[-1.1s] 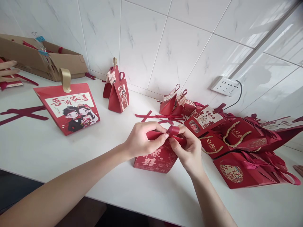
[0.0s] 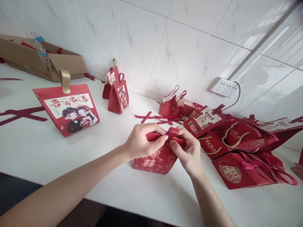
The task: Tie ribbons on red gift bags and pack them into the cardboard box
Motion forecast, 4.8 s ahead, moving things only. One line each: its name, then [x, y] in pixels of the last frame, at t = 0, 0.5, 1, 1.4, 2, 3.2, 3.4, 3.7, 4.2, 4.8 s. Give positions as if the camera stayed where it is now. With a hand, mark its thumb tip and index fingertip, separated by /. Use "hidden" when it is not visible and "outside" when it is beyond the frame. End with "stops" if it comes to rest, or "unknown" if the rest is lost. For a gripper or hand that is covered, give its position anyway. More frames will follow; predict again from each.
red floral gift bag with red ribbon loop: [155, 154] [155, 155] [156, 154] [156, 155] [160, 155] [161, 156] [161, 155] [161, 155] [161, 159] [158, 150]
left hand: [166, 136]/[165, 138] [166, 137]/[166, 137] [165, 136]/[166, 137] [166, 137]/[166, 137] [164, 137]/[159, 140] [165, 140]/[160, 140] [171, 140]/[172, 137] [168, 140]/[166, 142] [169, 142]/[166, 146] [165, 128]/[159, 134]
right hand: [171, 140]/[170, 139] [171, 139]/[170, 140] [170, 139]/[170, 140] [170, 139]/[170, 140] [169, 138]/[171, 134] [172, 131]/[168, 141] [173, 131]/[169, 141] [173, 132]/[169, 142] [172, 134]/[169, 143] [170, 134]/[169, 124]

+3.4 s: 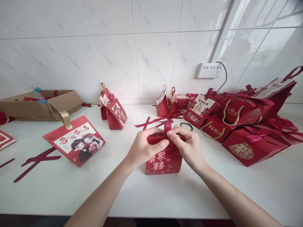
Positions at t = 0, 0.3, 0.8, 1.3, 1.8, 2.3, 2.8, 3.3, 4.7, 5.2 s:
red floral gift bag with red ribbon loop: [164, 156] [164, 156] [164, 160] [160, 152] [167, 128] [163, 134] [159, 143] [163, 155] [164, 157] [161, 154]
left hand: [168, 139]/[169, 136] [166, 140]/[165, 143] [168, 142]/[167, 146] [159, 131]/[157, 137] [137, 114]/[150, 118] [155, 130]/[160, 119] [146, 125]/[144, 128] [163, 134]/[162, 138] [162, 138]/[160, 146] [163, 138]/[163, 139]
right hand: [167, 132]/[167, 141] [167, 132]/[167, 142] [166, 134]/[167, 143] [165, 135]/[162, 125] [174, 119]/[170, 124] unknown

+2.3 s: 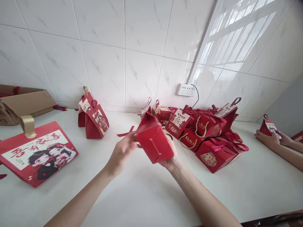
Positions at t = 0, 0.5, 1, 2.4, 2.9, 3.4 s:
red floral gift bag with red ribbon loop: [145, 146] [140, 154] [143, 167] [144, 169] [142, 166] [140, 165]
left hand: [137, 141]/[143, 131] [129, 136]/[127, 139] [145, 146]/[143, 149] [144, 149]/[141, 157] [144, 150]/[145, 150] [143, 149]/[144, 148]

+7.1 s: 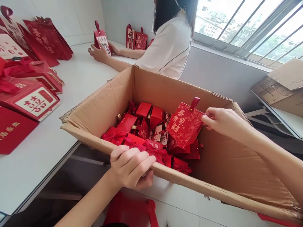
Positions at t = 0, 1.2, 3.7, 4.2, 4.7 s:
red floral gift bag with red ribbon loop: [185, 125] [165, 93] hidden hidden hidden
left hand: [153, 168]/[154, 158] [144, 98]/[138, 101] unknown
right hand: [203, 118]/[208, 123] [203, 115]/[186, 106] unknown

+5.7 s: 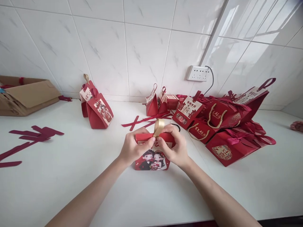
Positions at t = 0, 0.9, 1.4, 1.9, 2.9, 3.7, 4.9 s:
left hand: [155, 137]/[151, 143] [154, 136]/[150, 143] [153, 137]/[151, 140] [154, 136]/[151, 141] [155, 139]/[153, 138] [151, 132]/[148, 135] [138, 123]/[142, 128]
right hand: [160, 136]/[160, 136] [160, 134]/[163, 128] [160, 135]/[165, 131] [160, 136]/[165, 126] [160, 138]/[162, 129] [158, 137]/[165, 122] unknown

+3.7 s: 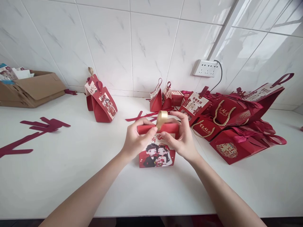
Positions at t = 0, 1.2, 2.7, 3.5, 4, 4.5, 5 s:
red cartoon couple gift bag with gold ribbon loop: [157, 147] [158, 141] [132, 162] [150, 134] [161, 145] [181, 165] [146, 138]
left hand: [156, 127]/[152, 130] [143, 117]/[146, 123] [129, 120]/[133, 123] [137, 113]/[140, 116] [134, 118]/[141, 119] [138, 115]/[137, 124] [121, 102]/[142, 112]

